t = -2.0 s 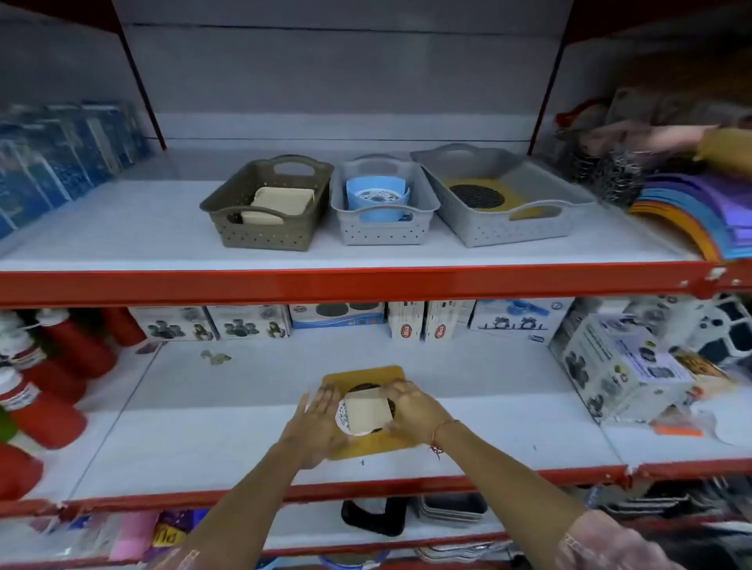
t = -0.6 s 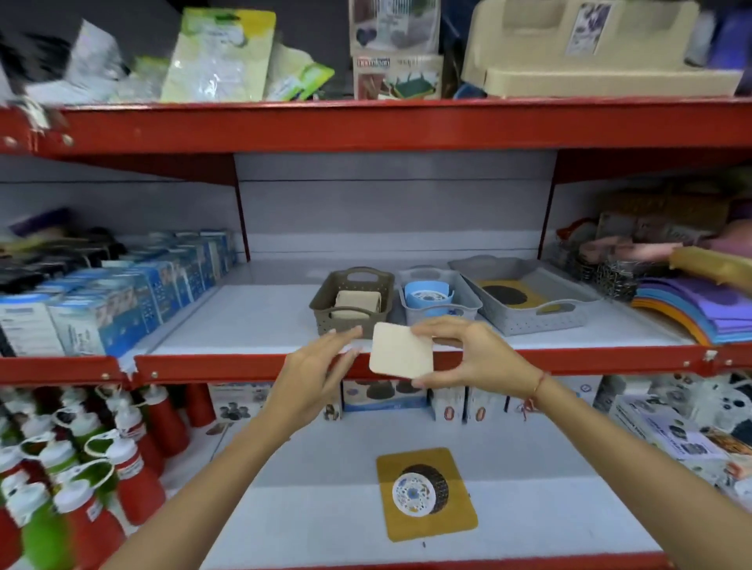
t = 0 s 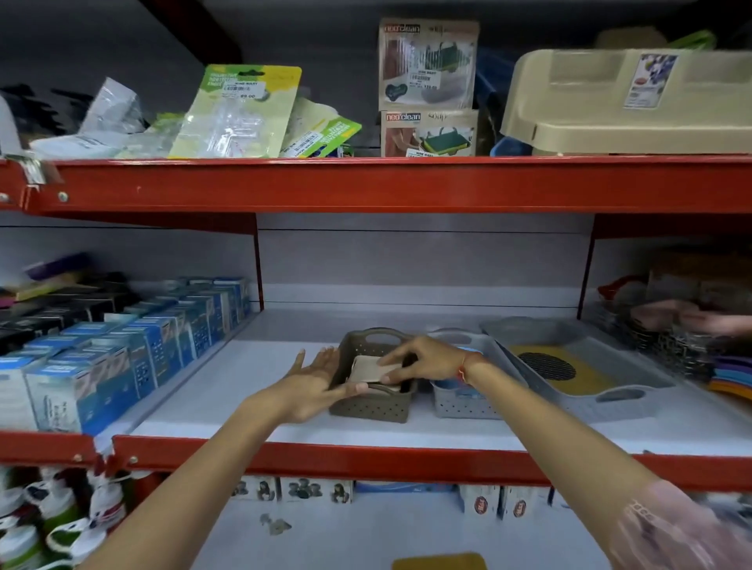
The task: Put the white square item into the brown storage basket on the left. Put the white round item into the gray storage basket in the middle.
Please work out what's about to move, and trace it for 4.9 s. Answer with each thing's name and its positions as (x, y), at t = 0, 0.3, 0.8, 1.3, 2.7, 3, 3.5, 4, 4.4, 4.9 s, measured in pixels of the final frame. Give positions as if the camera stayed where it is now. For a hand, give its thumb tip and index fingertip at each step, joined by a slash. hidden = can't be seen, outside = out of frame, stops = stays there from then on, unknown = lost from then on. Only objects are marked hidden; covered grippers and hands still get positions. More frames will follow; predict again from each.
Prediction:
white round perforated strainer: outside outside outside outside outside (494, 525) (479, 361) (466, 364) (457, 366) (457, 366)
left hand: (364, 386)/(353, 346) (364, 384)/(355, 348) (379, 410)/(385, 382) outside/(417, 569) outside/(425, 555) (455, 530)/(446, 506) (470, 383)/(438, 375) (455, 385)/(426, 389) (455, 369)/(449, 370) (449, 543)/(446, 545)
right hand: (383, 383)/(380, 366) (380, 379)/(376, 368) (420, 382)/(411, 386) outside outside/(472, 554) outside/(500, 496) (476, 379)/(487, 346) (451, 364)/(465, 378) (482, 343)/(474, 350) (497, 546)/(500, 566)

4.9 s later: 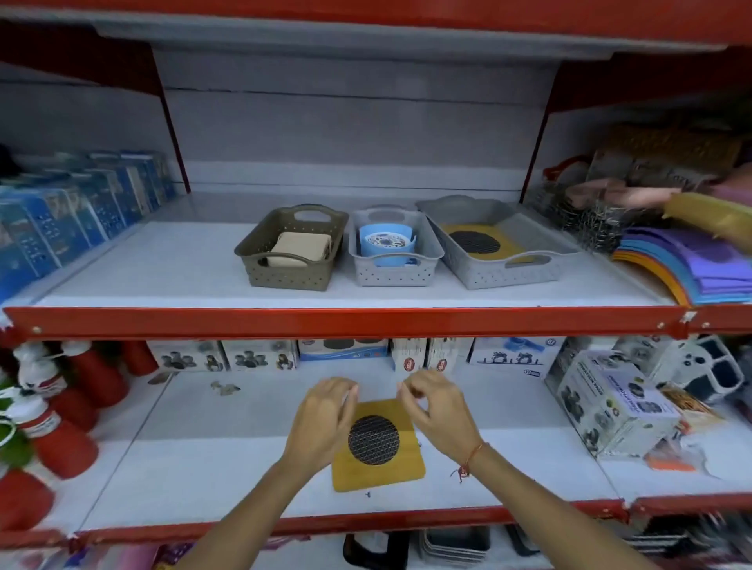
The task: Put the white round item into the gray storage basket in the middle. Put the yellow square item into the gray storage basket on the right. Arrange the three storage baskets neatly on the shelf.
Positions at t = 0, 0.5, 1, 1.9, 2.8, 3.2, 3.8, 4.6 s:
yellow square mat with black mesh: (375, 442) (374, 441) (381, 428) (499, 332) (497, 231) (485, 246) stops
left hand: (359, 385)/(361, 388) (350, 448)/(335, 449) (358, 446)/(342, 428) (467, 416)/(470, 349) (487, 233)/(480, 247) (476, 246)/(469, 240) (469, 240)/(466, 229) (415, 158)/(365, 179)
right hand: (401, 385)/(404, 400) (391, 445)/(404, 426) (398, 451)/(419, 425) (553, 421)/(543, 342) (537, 230)/(524, 223) (529, 251)/(511, 245) (517, 254)/(509, 248) (402, 204)/(403, 208)

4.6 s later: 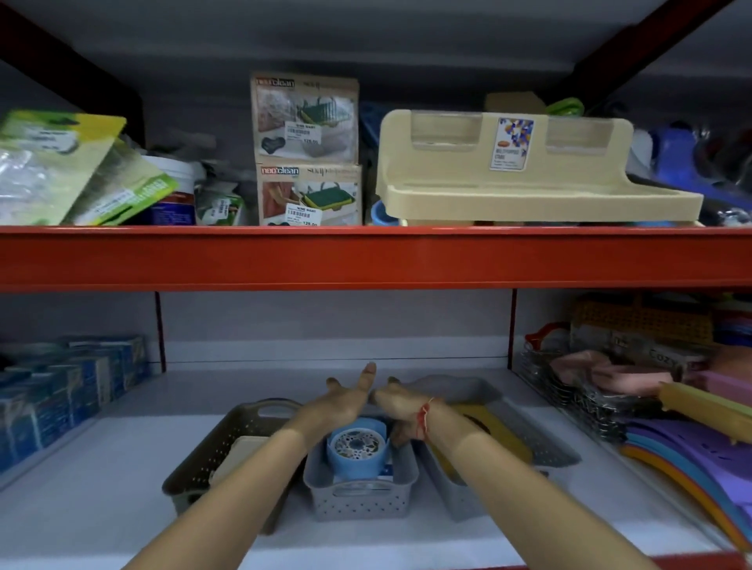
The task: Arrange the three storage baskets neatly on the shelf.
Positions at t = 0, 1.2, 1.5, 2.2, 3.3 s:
brown storage basket: (229, 464) (243, 481) (236, 482) (234, 489) (221, 525)
small gray storage basket: (360, 468) (351, 472) (351, 472) (358, 478) (366, 523)
left hand: (379, 360)/(332, 373) (247, 382)/(239, 422) (255, 388)/(253, 412) (278, 524)/(273, 538) (301, 541)/(295, 546)

